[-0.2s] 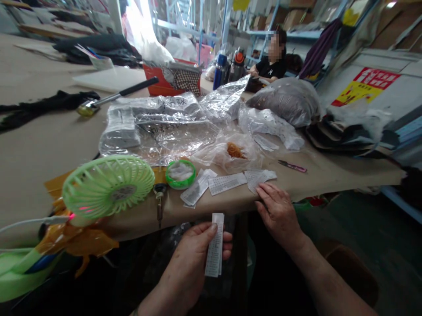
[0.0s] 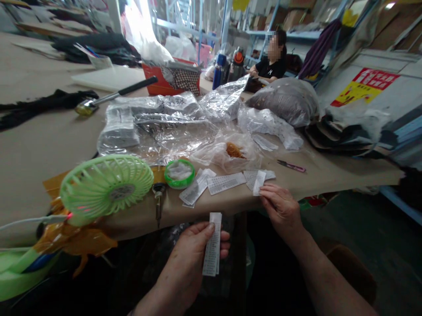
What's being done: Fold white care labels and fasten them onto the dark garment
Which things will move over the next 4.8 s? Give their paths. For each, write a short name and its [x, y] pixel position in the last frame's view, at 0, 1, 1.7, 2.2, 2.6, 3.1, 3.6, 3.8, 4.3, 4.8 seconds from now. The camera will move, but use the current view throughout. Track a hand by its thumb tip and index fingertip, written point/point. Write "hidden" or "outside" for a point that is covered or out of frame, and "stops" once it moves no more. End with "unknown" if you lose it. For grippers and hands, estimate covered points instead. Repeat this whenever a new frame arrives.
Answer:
white care label: [213, 244] [205, 245] [210, 265] [205, 291] [202, 291] [194, 283] [184, 280] [176, 277] [160, 247] [159, 244]
left hand: [219, 225]/[221, 228] [213, 224]/[215, 231] [220, 241]/[226, 253] [218, 270]/[224, 290] [216, 269]/[219, 286] [207, 260]/[214, 270] [195, 257]/[202, 265] [188, 258]/[190, 276] [158, 244]/[164, 245] [154, 239]/[163, 240]
right hand: [263, 198]/[258, 194] [212, 263]/[206, 265] [214, 235]/[217, 240] [224, 286]/[203, 264] [212, 273]/[199, 254] [206, 257]/[196, 243] [195, 245]/[197, 246] [185, 246]/[189, 249] [170, 237]/[169, 241] [168, 232]/[166, 237]

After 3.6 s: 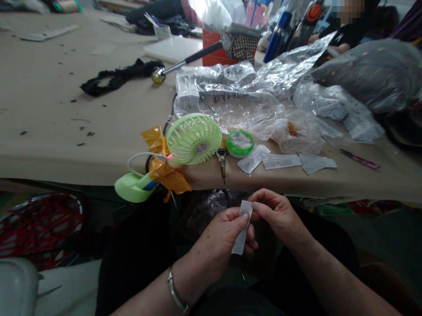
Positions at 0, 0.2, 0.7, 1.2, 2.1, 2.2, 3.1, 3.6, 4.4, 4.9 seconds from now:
white care label: [242, 227] [236, 222] [224, 197] [223, 194] [221, 208] [220, 196] hidden hidden hidden hidden
white care label: hidden hidden hidden hidden hidden [250, 157] [260, 198] [259, 203] [270, 205] [266, 209]
white care label: hidden hidden hidden hidden hidden hidden [284, 157] [278, 169] hidden hidden
left hand: [254, 212]/[257, 221] [248, 211]/[249, 225] [223, 194]/[228, 196] [220, 190]/[225, 193] [218, 197]/[224, 201] [219, 200]/[224, 197] [265, 185]/[268, 186] [264, 189]/[269, 191] [277, 191]/[278, 193] [272, 195]/[273, 199]
right hand: [250, 205]/[250, 206] [243, 202]/[245, 206] [232, 191]/[230, 195] [230, 188]/[228, 191] [243, 190]/[238, 186] [250, 183]/[246, 175] [274, 193]/[271, 178] [281, 178]/[276, 178] [284, 209]/[279, 200] [319, 183]/[313, 177]

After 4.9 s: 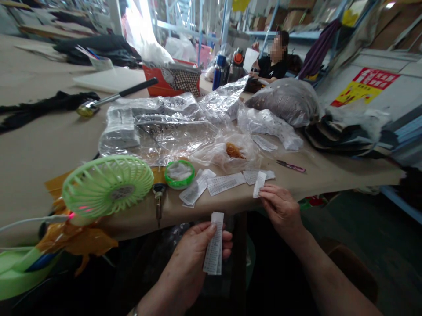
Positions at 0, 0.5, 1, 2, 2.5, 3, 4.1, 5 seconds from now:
white care label: [214, 244] [206, 245] [204, 248] [203, 263] [200, 266] [197, 280] [183, 274] [160, 245]
left hand: [221, 225]/[223, 229] [216, 227]/[217, 230] [212, 227]/[215, 232] [216, 244]/[218, 253] [214, 245]/[216, 252] [215, 256]/[217, 271] [199, 247]/[202, 259] [156, 246]/[165, 243]
right hand: [263, 199]/[257, 195] [215, 259]/[208, 263] [216, 259]/[207, 255] [211, 240]/[203, 225] [209, 241]/[201, 224] [213, 265]/[195, 249] [199, 240]/[196, 230] [167, 239]/[165, 245]

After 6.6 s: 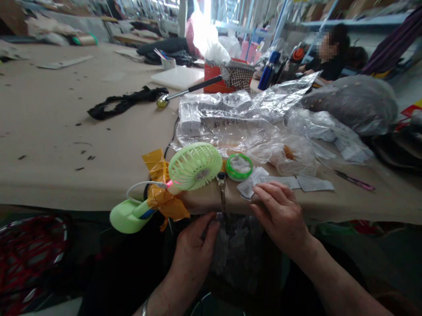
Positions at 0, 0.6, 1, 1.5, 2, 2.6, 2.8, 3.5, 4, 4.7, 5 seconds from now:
white care label: [253, 183] [257, 216] [259, 232] [262, 234] [268, 235] [269, 237] [271, 240] [274, 240] [267, 239] [271, 252] [265, 262]
white care label: hidden [283, 183] [283, 183] [287, 202] hidden hidden hidden hidden hidden hidden hidden
white care label: hidden hidden hidden hidden hidden [328, 181] [318, 182] [300, 231] hidden hidden hidden
left hand: [219, 226]/[222, 218] [255, 212]/[263, 217] [264, 214]/[266, 218] [267, 218]/[273, 220] [282, 222]/[286, 224] [281, 222]/[280, 225] [281, 224]/[281, 228] [284, 223]/[288, 229] [278, 223]/[280, 227] [282, 236]/[289, 254] [281, 246]/[285, 266]
right hand: [254, 207]/[250, 194] [267, 233]/[259, 233] [274, 206]/[272, 188] [284, 213]/[278, 213] [272, 248]/[268, 253] [303, 216]/[304, 196] [305, 202]/[310, 183] [299, 236]/[293, 233] [272, 249]/[262, 249] [274, 228]/[273, 233] [270, 238]/[266, 234]

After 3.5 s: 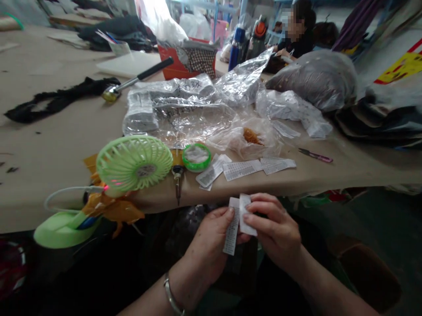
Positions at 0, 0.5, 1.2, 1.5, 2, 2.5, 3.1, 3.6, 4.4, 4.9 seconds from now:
white care label: [231, 226] [224, 227] [227, 239] [218, 251] [221, 260] [213, 249] [201, 247] [180, 220] [178, 228] [177, 227]
left hand: [241, 208]/[246, 214] [233, 210]/[236, 213] [236, 222]/[243, 237] [232, 232]/[235, 251] [238, 241]/[240, 257] [230, 234]/[229, 250] [214, 230]/[216, 243] [185, 225]/[191, 225] [175, 213]/[182, 216] [175, 210]/[181, 215]
right hand: [254, 219]/[245, 217] [228, 235]/[219, 237] [230, 215]/[232, 219] [225, 226]/[223, 223] [230, 243]/[220, 239] [223, 236]/[214, 213] [208, 218]/[210, 221] [187, 216]/[189, 222] [185, 208]/[185, 214] [184, 206]/[184, 212]

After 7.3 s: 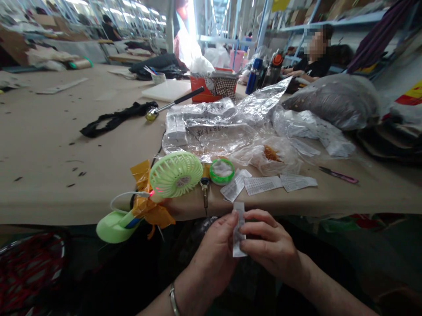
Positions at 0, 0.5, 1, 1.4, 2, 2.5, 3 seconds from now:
white care label: [239, 230] [239, 236] [251, 240] [251, 244] [255, 250] [245, 250] [241, 257]
white care label: [262, 184] [261, 186] [256, 235] hidden hidden hidden hidden
white care label: hidden hidden hidden [305, 182] [309, 189] [248, 251] hidden
left hand: [240, 213]/[249, 217] [248, 221]/[251, 222] [258, 222]/[265, 225] [262, 225]/[264, 227] [266, 229]/[267, 234] [255, 233]/[252, 234] [251, 237]/[256, 239]
right hand: [248, 244]/[243, 248] [261, 204]/[255, 196] [258, 250]/[254, 255] [275, 233]/[271, 217] [304, 206]/[296, 200] [252, 269]/[244, 273] [258, 266]/[255, 248]

